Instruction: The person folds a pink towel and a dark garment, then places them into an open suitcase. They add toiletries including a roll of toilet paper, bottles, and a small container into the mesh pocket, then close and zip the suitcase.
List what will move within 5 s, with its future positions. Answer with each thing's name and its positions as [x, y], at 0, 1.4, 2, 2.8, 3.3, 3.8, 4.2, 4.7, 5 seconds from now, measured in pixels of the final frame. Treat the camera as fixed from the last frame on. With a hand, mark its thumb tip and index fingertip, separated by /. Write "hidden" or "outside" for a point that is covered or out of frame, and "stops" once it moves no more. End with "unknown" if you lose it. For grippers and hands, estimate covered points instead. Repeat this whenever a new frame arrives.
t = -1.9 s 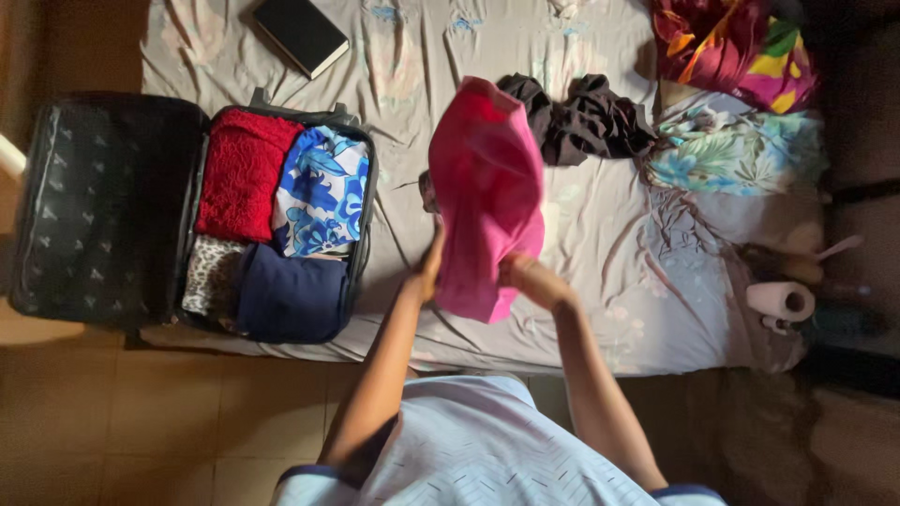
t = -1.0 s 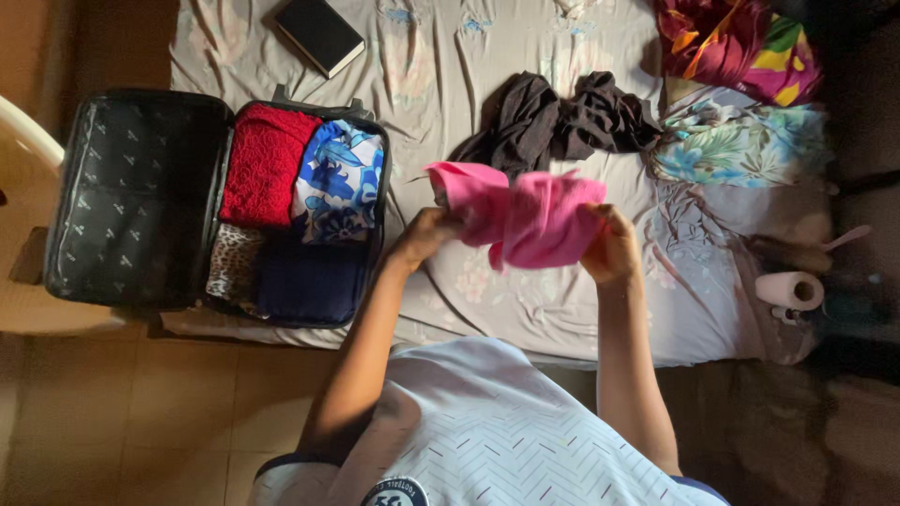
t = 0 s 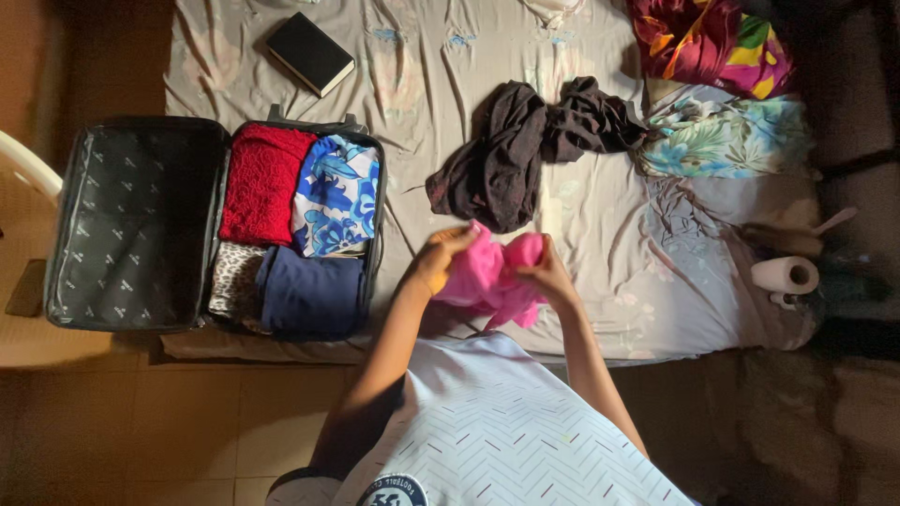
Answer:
pink towel: [491, 275] [545, 229] [569, 216] [425, 215] [456, 225] [506, 243] [476, 214] [436, 249] [433, 299]
left hand: [472, 232]/[479, 229] [395, 162]/[400, 158] [335, 117]/[354, 132] [372, 156]/[370, 148] [290, 171]/[289, 173] [489, 268]/[495, 220] [421, 177]/[425, 169] [392, 326]/[403, 314] [409, 379]/[409, 370]
right hand: [528, 258]/[532, 243] [733, 223]/[731, 220] [842, 231]/[819, 233] [478, 250]/[481, 231] [621, 188]/[621, 179] [540, 249]/[533, 224] [557, 181]/[560, 162] [506, 323]/[491, 304] [479, 355]/[473, 342]

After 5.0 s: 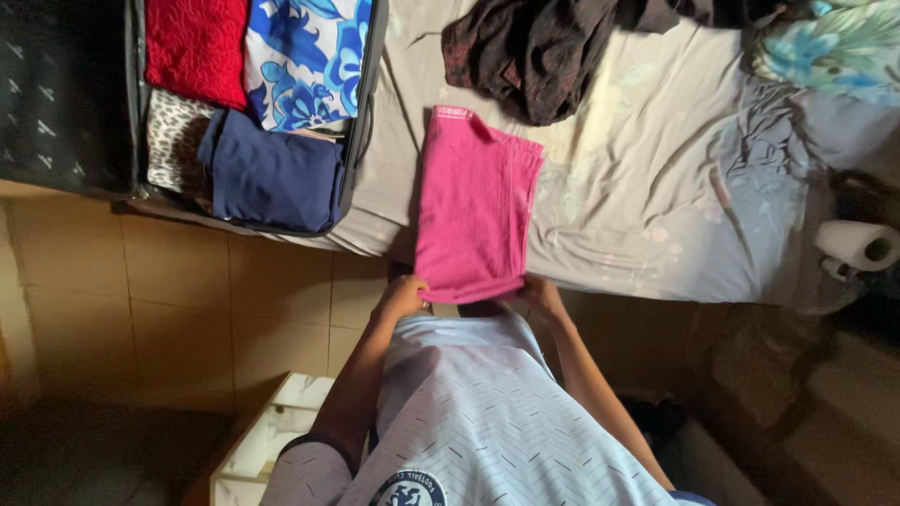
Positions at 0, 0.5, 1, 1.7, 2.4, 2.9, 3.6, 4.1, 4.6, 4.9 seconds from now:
pink towel: [475, 211] [466, 183] [466, 200] [469, 180] [188, 79] [186, 94] [196, 81] [219, 102] stops
larger dark speckled garment: [532, 53] [532, 53] [532, 53] [532, 53] [532, 53] [532, 53] [532, 53] [532, 53] [615, 59] [633, 98]
left hand: [428, 293]/[430, 284] [430, 240]/[409, 233] [412, 212]/[416, 223] [446, 197]/[457, 177] [187, 119]/[133, 96] [230, 155]/[198, 122] [248, 162]/[209, 139] [341, 198]/[333, 180] [554, 222]/[557, 190] [561, 245]/[562, 232]
right hand: [510, 291]/[509, 274] [486, 251]/[487, 231] [494, 228]/[493, 223] [488, 200]/[469, 166] [233, 95]/[238, 93] [206, 109]/[162, 49] [238, 87]/[220, 24] [523, 128]/[539, 115] [574, 259]/[555, 232] [709, 299]/[676, 247]

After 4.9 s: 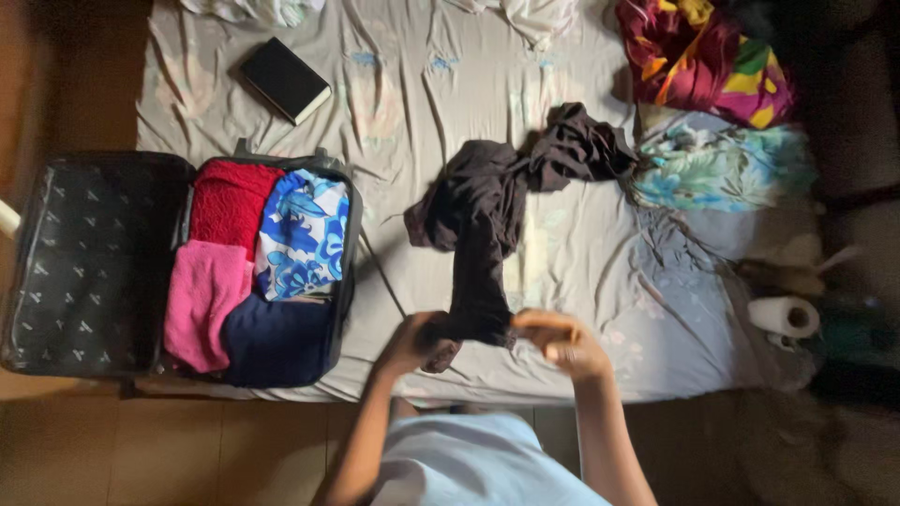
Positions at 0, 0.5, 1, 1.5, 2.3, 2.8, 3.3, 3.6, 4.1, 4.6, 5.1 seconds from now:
larger dark speckled garment: [474, 228] [434, 201] [432, 255] [555, 253] [613, 182] [554, 331] [569, 283] [564, 275] [538, 272] [535, 250] [506, 262]
left hand: [448, 338]/[449, 329] [384, 362]/[366, 345] [463, 292]/[465, 278] [531, 237]/[501, 226] [488, 168]/[494, 165] [501, 281]/[496, 289] [490, 299]/[480, 299] [487, 223]/[531, 228] [504, 272]/[496, 228] [490, 220]/[503, 229] [472, 212]/[496, 220]
right hand: [546, 343]/[518, 314] [471, 278]/[472, 256] [492, 316]/[467, 294] [707, 236]/[721, 216] [749, 215]/[743, 196] [629, 328]/[599, 310] [640, 307]/[617, 279] [698, 259]/[647, 235] [652, 237]/[590, 231] [636, 242]/[599, 219] [564, 265]/[531, 258]

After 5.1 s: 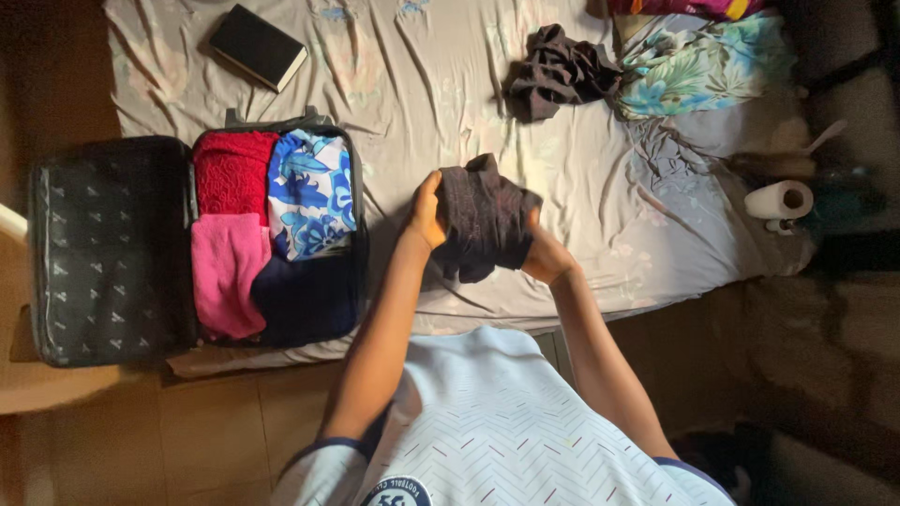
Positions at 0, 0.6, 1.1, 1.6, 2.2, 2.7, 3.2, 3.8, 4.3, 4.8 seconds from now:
larger dark speckled garment: [485, 218] [489, 171] [475, 140] [439, 216] [396, 208] [405, 235] [385, 205] [409, 240] [409, 254] [355, 257]
left hand: [433, 174]/[459, 177] [448, 113]/[450, 109] [437, 193]/[418, 173] [393, 134]/[391, 138] [375, 264]/[369, 269] [390, 287]/[401, 302] [387, 249]/[387, 248] [388, 289]/[379, 302] [383, 267]/[375, 286] [364, 252]/[374, 256]
right hand: [533, 204]/[500, 206] [560, 104]/[551, 94] [566, 214]/[577, 150] [490, 135]/[490, 123] [454, 257]/[448, 249] [427, 218]/[426, 202] [416, 198]/[416, 198] [456, 254]/[472, 253] [395, 271]/[399, 252] [393, 272]/[381, 260]

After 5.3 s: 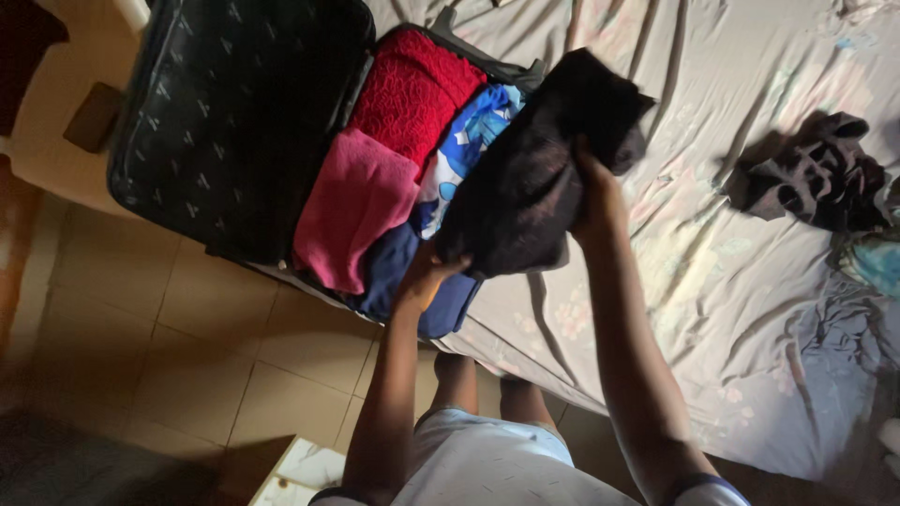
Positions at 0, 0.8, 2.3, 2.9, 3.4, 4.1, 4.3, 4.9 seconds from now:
larger dark speckled garment: [541, 166] [508, 150] [611, 296] stops
smaller dark speckled garment: [813, 171] [813, 171] [645, 353] [753, 390] [800, 367] [736, 308] [710, 314] [855, 400]
left hand: [460, 266]/[460, 226] [499, 249]/[482, 195] [641, 311]/[645, 314] [778, 410]/[752, 407] [639, 267]/[638, 242] outside outside/[857, 346] [620, 327]/[606, 322]
right hand: [584, 146]/[558, 139] [492, 141]/[513, 102] [697, 445]/[678, 426] [893, 476]/[884, 459] outside [689, 392]/[718, 381] [771, 471]/[778, 454] outside

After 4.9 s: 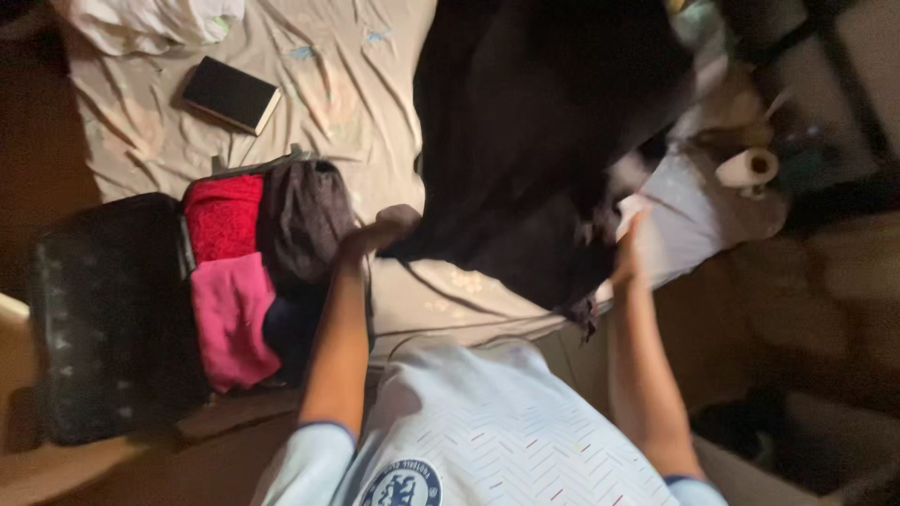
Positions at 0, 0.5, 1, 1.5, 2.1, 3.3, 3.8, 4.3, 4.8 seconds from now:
smaller dark speckled garment: [541, 141] [470, 226] [513, 191] [500, 175] [506, 198] [449, 262] [446, 264] [451, 263] [443, 306]
left hand: [407, 228]/[407, 236] [344, 191]/[377, 183] [343, 205]/[326, 195] [455, 173]/[451, 171] [429, 169]/[440, 154] [420, 293]/[408, 288] [417, 315]/[414, 312] [423, 267]/[398, 267] [415, 322]/[411, 319]
right hand: [630, 213]/[607, 206] [595, 212]/[594, 205] [696, 148]/[697, 145] [531, 169]/[568, 111] [586, 135]/[591, 89] [504, 267]/[507, 251] [491, 285]/[482, 278] [479, 247]/[485, 240] [476, 270]/[471, 275]

